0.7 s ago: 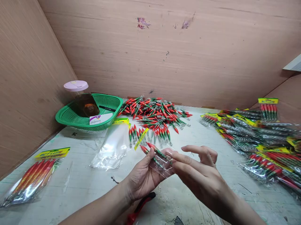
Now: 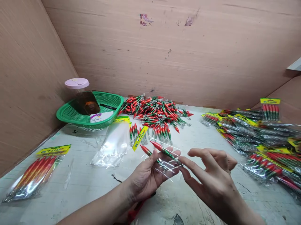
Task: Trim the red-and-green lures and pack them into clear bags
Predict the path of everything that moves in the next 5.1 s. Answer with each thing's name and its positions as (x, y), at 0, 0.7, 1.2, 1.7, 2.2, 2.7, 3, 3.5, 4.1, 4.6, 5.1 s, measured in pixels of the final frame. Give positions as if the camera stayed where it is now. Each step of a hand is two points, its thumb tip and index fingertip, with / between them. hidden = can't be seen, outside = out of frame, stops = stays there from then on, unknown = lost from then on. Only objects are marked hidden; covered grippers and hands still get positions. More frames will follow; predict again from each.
clear bag with yellow header: (155, 156) (155, 159) (145, 147) (150, 152) (154, 155) (152, 154) (152, 154) (152, 156) (149, 154) (150, 155) (152, 157)
red-and-green lure: (152, 156) (151, 158) (142, 148) (146, 152) (150, 157) (149, 156) (149, 157) (148, 158) (146, 155) (147, 157) (147, 158)
red-and-green lure: (166, 152) (154, 155) (144, 145) (149, 150) (153, 153) (152, 153) (152, 154) (152, 154) (149, 153) (150, 154) (151, 156)
red-and-green lure: (169, 134) (169, 134) (171, 136) (175, 182) (163, 149) (155, 149) (156, 151) (156, 152) (152, 150) (153, 151) (154, 153)
red-and-green lure: hidden hidden hidden hidden hidden (166, 133) (166, 133) (166, 133) (169, 134) (177, 144) (181, 181)
left hand: (159, 149)/(172, 150) (153, 147)/(162, 144) (141, 135)/(150, 131) (148, 140)/(159, 140) (153, 144)/(163, 144) (152, 143)/(162, 144) (154, 145)/(162, 143) (154, 146)/(161, 142) (151, 144)/(157, 142) (153, 146)/(158, 144) (155, 147)/(160, 145)
right hand: (185, 164)/(180, 160) (182, 154)/(173, 153) (175, 146)/(171, 144) (196, 209)/(195, 202) (177, 168)/(170, 165) (173, 160)/(174, 166) (172, 162)/(170, 157) (174, 165)/(171, 160) (170, 144)/(170, 143) (176, 151)/(175, 150) (193, 194)/(187, 193)

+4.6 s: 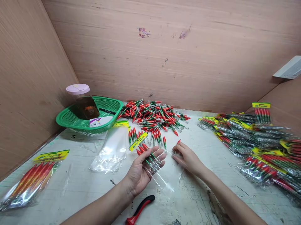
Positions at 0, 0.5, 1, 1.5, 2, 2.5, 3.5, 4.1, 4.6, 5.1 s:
clear bag with yellow header: (150, 159) (151, 161) (153, 161) (152, 161) (150, 160) (152, 161) (158, 162) (169, 168) (169, 164) (168, 165)
red-and-green lure: (146, 161) (146, 162) (149, 165) (148, 165) (145, 162) (146, 163) (151, 166) (163, 166) stops
red-and-green lure: (149, 157) (150, 159) (152, 161) (152, 162) (149, 160) (150, 161) (155, 164) (166, 165) stops
red-and-green lure: (152, 155) (153, 157) (155, 159) (154, 159) (152, 157) (153, 158) (158, 162) (169, 165) stops
red-and-green lure: (176, 148) (179, 184) (160, 158) (159, 155) (155, 154) (157, 154) (162, 161) (172, 164) stops
red-and-green lure: (165, 142) (165, 142) (165, 142) (165, 142) (166, 143) (176, 171) (168, 159) (176, 164) stops
left hand: (152, 150)/(157, 148) (154, 151)/(159, 149) (156, 153)/(163, 152) (156, 156)/(162, 154) (152, 150)/(158, 148) (155, 153)/(160, 149) (163, 160)/(168, 160) (175, 191)/(155, 160) (171, 188)/(153, 159) (167, 190)/(154, 160)
right hand: (174, 155)/(173, 153) (191, 197)/(185, 195) (180, 174)/(172, 171) (173, 167)/(172, 169) (168, 152)/(166, 153) (193, 199)/(187, 198) (183, 176)/(178, 180) (186, 179)/(186, 188) (168, 197)/(168, 201) (169, 198)/(168, 201)

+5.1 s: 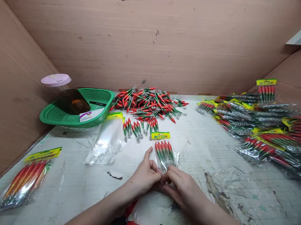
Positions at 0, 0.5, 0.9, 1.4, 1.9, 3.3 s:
clear bag with yellow header: (165, 153) (165, 154) (165, 156) (165, 152) (166, 154) (170, 163)
red-and-green lure: (159, 154) (159, 154) (160, 156) (160, 155) (161, 154) (164, 162)
red-and-green lure: (162, 153) (162, 154) (162, 156) (163, 155) (163, 154) (167, 162)
red-and-green lure: (165, 153) (165, 153) (166, 155) (166, 155) (167, 154) (170, 162)
red-and-green lure: (168, 152) (168, 153) (169, 155) (170, 154) (170, 153) (174, 163)
red-and-green lure: (171, 151) (172, 152) (173, 155) (173, 154) (174, 153) (179, 163)
left hand: (163, 177)/(151, 149) (164, 176)/(154, 149) (165, 178)/(151, 149) (169, 181)/(175, 158) (163, 184)/(173, 193) (164, 172)/(162, 181)
right hand: (166, 184)/(165, 187) (167, 186)/(167, 191) (226, 163)/(227, 168) (181, 172)/(178, 174) (189, 185)/(177, 178) (184, 171)/(184, 179)

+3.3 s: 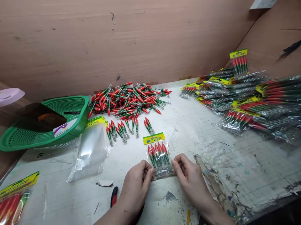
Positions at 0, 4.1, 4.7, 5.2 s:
clear bag with yellow header: (90, 150) (83, 156) (117, 122) (115, 125)
red-and-green lure: (150, 126) (150, 126) (148, 135) hidden
left hand: (153, 168)/(152, 176) (71, 151)/(67, 147) (113, 132)/(112, 129) (113, 133)/(113, 128)
right hand: (172, 160)/(174, 169) (167, 127)/(166, 126) (165, 147)/(161, 145) unknown

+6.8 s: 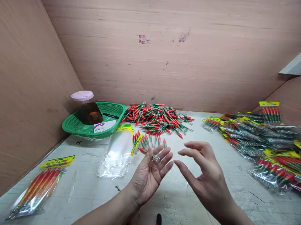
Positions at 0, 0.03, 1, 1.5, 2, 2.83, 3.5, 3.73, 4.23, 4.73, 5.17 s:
clear bag with yellow header: (150, 155) (150, 155) (141, 148) (152, 152) (139, 143) (146, 149) (133, 140) (130, 138) (140, 145) (146, 148) (144, 146)
red-and-green lure: (149, 155) (149, 155) (139, 147) (147, 153) (135, 143) (143, 150) (130, 141) (126, 140) (135, 147) (141, 152) (140, 151)
red-and-green lure: (165, 144) (165, 144) (160, 146) (156, 148) (138, 140) (146, 147) (132, 138) (128, 137) (139, 144) (145, 149) (143, 148)
red-and-green lure: hidden hidden hidden hidden (157, 143) (161, 151) (134, 136) (130, 134) (141, 141) (148, 146) (145, 145)
red-and-green lure: hidden hidden hidden hidden hidden hidden (154, 140) (158, 145) (178, 165) (154, 143) (150, 142)
left hand: (152, 148)/(162, 148) (152, 148)/(162, 148) (140, 137)/(149, 134) (152, 143)/(162, 144) (137, 135)/(144, 130) (148, 140)/(154, 139) (134, 132)/(140, 128) (131, 131)/(135, 126) (144, 137)/(147, 135) (151, 142)/(157, 141) (147, 139)/(152, 136)

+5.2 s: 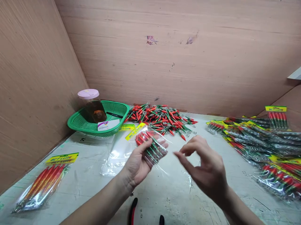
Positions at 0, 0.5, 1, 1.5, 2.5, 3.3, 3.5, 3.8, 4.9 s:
clear bag with yellow header: (150, 146) (140, 139) (143, 143) (151, 150) (156, 151) (157, 153) (157, 153) (159, 155) (182, 168)
red-and-green lure: (145, 151) (135, 142) (139, 146) (145, 151) (150, 156) (151, 158) (151, 158) (153, 160) (175, 168)
red-and-green lure: (148, 148) (137, 139) (141, 143) (149, 149) (153, 154) (154, 156) (155, 156) (156, 158) (178, 169)
red-and-green lure: (150, 146) (140, 137) (144, 141) (152, 147) (157, 152) (158, 154) (158, 154) (160, 156) (182, 169)
red-and-green lure: (155, 142) (143, 134) (147, 137) (155, 143) (160, 150) (161, 151) (161, 152) (163, 154) (185, 170)
red-and-green lure: hidden hidden (171, 153) (173, 158) (167, 151) (166, 149) (166, 150) (167, 150) (189, 171)
left hand: (152, 140)/(158, 136) (139, 132)/(145, 128) (146, 136)/(150, 132) (154, 142)/(159, 139) (161, 148)/(166, 146) (162, 148)/(167, 147) (162, 148)/(168, 147) (165, 151)/(170, 150) (178, 191)/(166, 167)
right hand: (179, 148)/(183, 154) (154, 149)/(150, 144) (176, 159)/(173, 158) (188, 175)/(181, 174) (188, 170)/(180, 172) (186, 171)/(180, 171) (186, 171)/(181, 171) (189, 169)/(185, 172) (176, 196)/(176, 201)

